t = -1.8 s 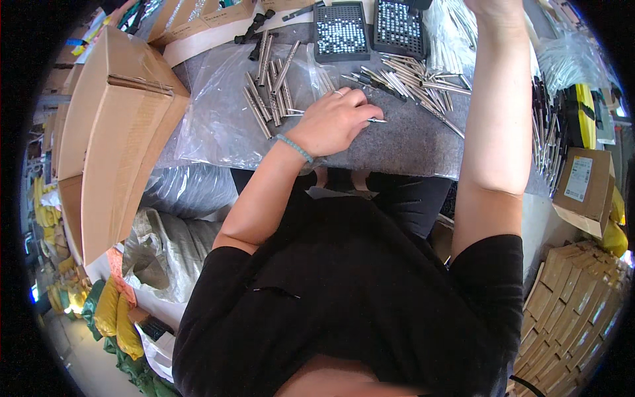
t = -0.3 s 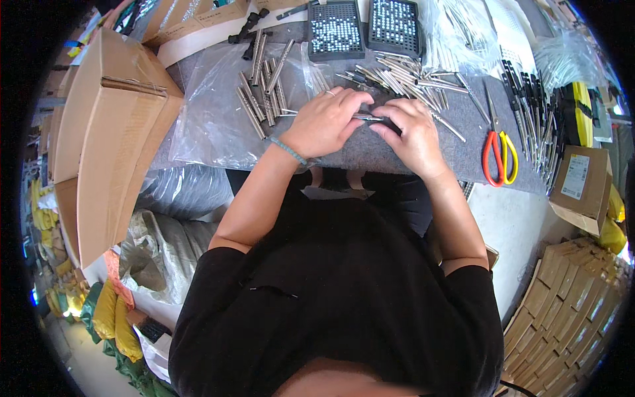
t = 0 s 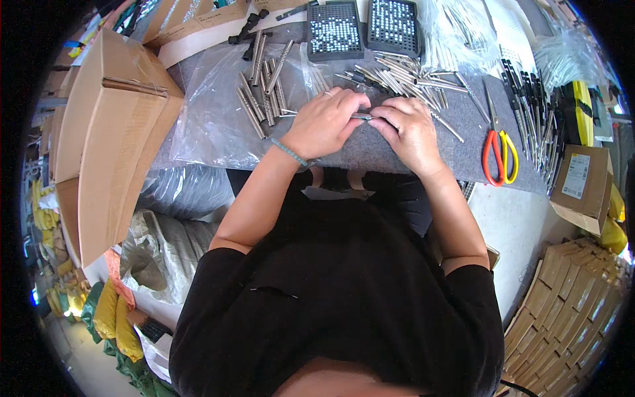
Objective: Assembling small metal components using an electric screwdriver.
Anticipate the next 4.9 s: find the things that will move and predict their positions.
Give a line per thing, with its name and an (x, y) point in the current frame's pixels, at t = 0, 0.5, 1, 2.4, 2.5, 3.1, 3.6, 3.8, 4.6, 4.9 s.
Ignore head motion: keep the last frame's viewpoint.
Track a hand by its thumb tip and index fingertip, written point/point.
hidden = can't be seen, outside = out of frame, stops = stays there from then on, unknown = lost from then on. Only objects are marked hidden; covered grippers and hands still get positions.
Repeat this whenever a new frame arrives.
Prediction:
blue electric screwdriver: hidden hidden hidden outside outside outside outside outside (434, 42) (430, 43)
metal tube and rod assembly: (359, 116) (364, 118) (363, 118) (371, 121) (372, 121) (376, 122) (377, 123) (377, 125) (375, 105) (375, 106)
left hand: (357, 124)/(365, 107) (359, 124)/(371, 113) (359, 124)/(370, 112) (358, 126)/(371, 117) (358, 127)/(372, 117) (357, 131)/(373, 117) (357, 130)/(373, 118) (356, 131)/(372, 119) (361, 111)/(377, 101) (361, 110)/(373, 102)

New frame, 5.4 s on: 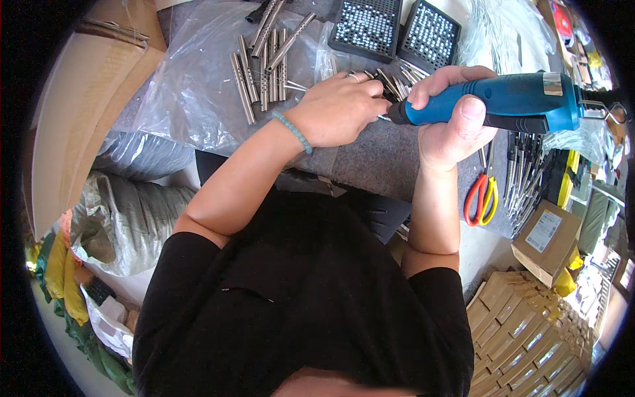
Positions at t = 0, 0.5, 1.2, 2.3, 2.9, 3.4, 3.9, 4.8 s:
blue electric screwdriver: (491, 102) (493, 98) (507, 19) (518, 27) (506, 97) (494, 91) (493, 88) (500, 95)
right hand: (464, 102)/(463, 71) (472, 123)/(464, 62) (501, 3)/(501, 10) (518, 14)/(508, 10) (513, 101)/(488, 58) (495, 97)/(475, 57) (497, 101)/(470, 55) (513, 114)/(476, 56)

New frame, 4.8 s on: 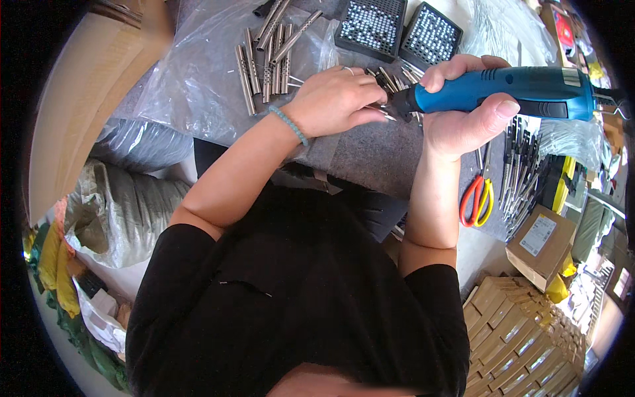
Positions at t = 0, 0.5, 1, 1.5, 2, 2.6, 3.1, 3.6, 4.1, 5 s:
blue electric screwdriver: (498, 92) (494, 97) (489, 96) (484, 85) (562, 24) (512, 32) stops
metal tube and rod assembly: (379, 110) (376, 111) (380, 115) (380, 111) (352, 94) (350, 96) (343, 90) (331, 96) (346, 99) (348, 103)
long black plastic piece: hidden hidden hidden hidden hidden outside (263, 26) (272, 36) (306, 58) (328, 68)
left hand: (378, 119)/(378, 102) (373, 119)/(373, 107) (374, 118)/(370, 110) (375, 117)/(371, 109) (284, 9)/(281, 5) (207, 15)/(214, 6) (255, 46)/(283, 32) (277, 56)/(294, 39) (325, 91)/(332, 77) (335, 87)/(357, 93)
right hand: (511, 111)/(477, 57) (502, 115)/(473, 62) (484, 114)/(461, 61) (482, 109)/(452, 54) unknown

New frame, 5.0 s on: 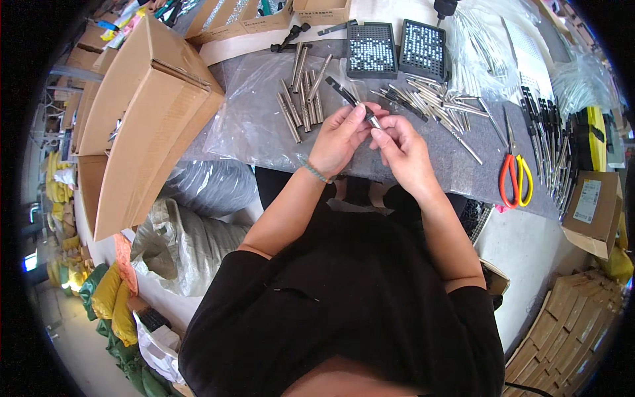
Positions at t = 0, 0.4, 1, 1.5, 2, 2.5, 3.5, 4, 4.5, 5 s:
metal tube and rod assembly: (375, 122) (372, 120) (365, 119) (361, 118) (367, 123) (370, 127) hidden hidden hidden hidden
long black plastic piece: (347, 96) (345, 96) (343, 94) (334, 97) (333, 99) (337, 101) hidden hidden hidden hidden
perforated metal tube: hidden hidden hidden hidden hidden hidden hidden (324, 125) (344, 98) (336, 105)
left hand: (356, 109)/(376, 110) (354, 108)/(375, 109) (355, 108)/(373, 110) (345, 109)/(366, 106) (347, 110)/(365, 106) (349, 113)/(367, 109) (326, 85)/(318, 83) (320, 136)/(313, 125) (322, 115)/(322, 107) (313, 116)/(333, 100)
right hand: (374, 133)/(373, 129) (373, 131)/(371, 125) (365, 125)/(363, 123) (363, 125)/(370, 113) (369, 133)/(377, 120) (369, 135)/(376, 124) (451, 109)/(448, 94) (483, 66)/(481, 53) (474, 63)/(480, 55) (488, 50)/(483, 45)

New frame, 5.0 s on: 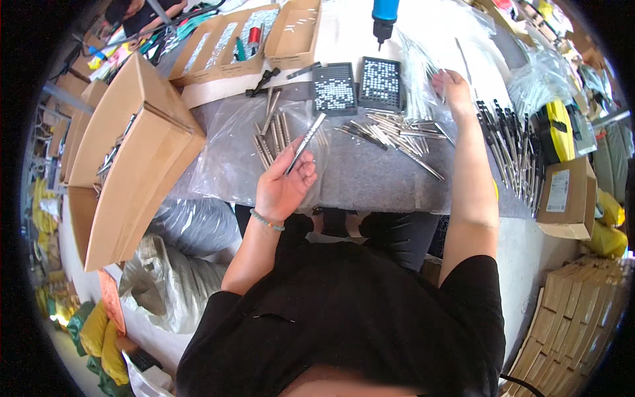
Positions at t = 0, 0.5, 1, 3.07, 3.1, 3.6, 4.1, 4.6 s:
perforated metal tube: (306, 143) (305, 146) (321, 128) (325, 138) (327, 139) (343, 148) (352, 156) (345, 147)
long thin metal rod: (438, 75) (467, 69) (365, 146) (363, 157) (363, 157) (376, 164) (344, 151) (339, 145)
left hand: (286, 153)/(303, 138) (316, 160)/(326, 150) (347, 132)/(356, 128) (338, 140)/(344, 134) (342, 142)/(345, 136) (353, 149)/(358, 146) (356, 156)/(361, 151) (314, 129)/(329, 122)
right hand: (444, 73)/(440, 69) (463, 92)/(465, 90) (375, 157)/(372, 153) (361, 164)/(365, 146) (359, 166)/(364, 143) (377, 176)/(380, 160) (371, 179)/(372, 170) (365, 167)/(367, 156)

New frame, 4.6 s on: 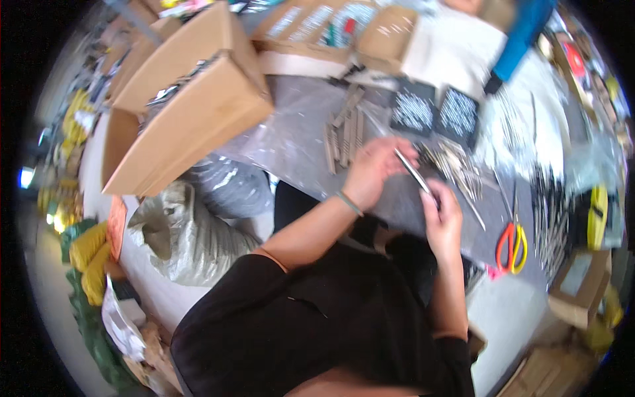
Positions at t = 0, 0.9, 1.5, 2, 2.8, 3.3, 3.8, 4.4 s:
perforated metal tube: (412, 170) (409, 167) (402, 171) (400, 177) (412, 185) (416, 192) stops
long thin metal rod: (407, 165) (395, 158) (391, 162) (384, 166) (372, 164) (368, 170) stops
short metal pin: hidden hidden hidden hidden hidden (416, 144) (449, 213) (434, 198)
left hand: (390, 142)/(404, 140) (395, 157)/(405, 153) (395, 165)/(405, 159) (396, 175)/(405, 168) (417, 198)/(421, 190) (416, 198)/(421, 190) (418, 198)/(427, 193) (418, 196)/(427, 191)
right hand: (423, 194)/(428, 185) (434, 196)/(443, 178) (421, 203)/(429, 190) (423, 202)/(431, 191) (437, 187)/(438, 176) (424, 149)/(426, 147) (450, 218)/(455, 212) (440, 204)/(443, 197)

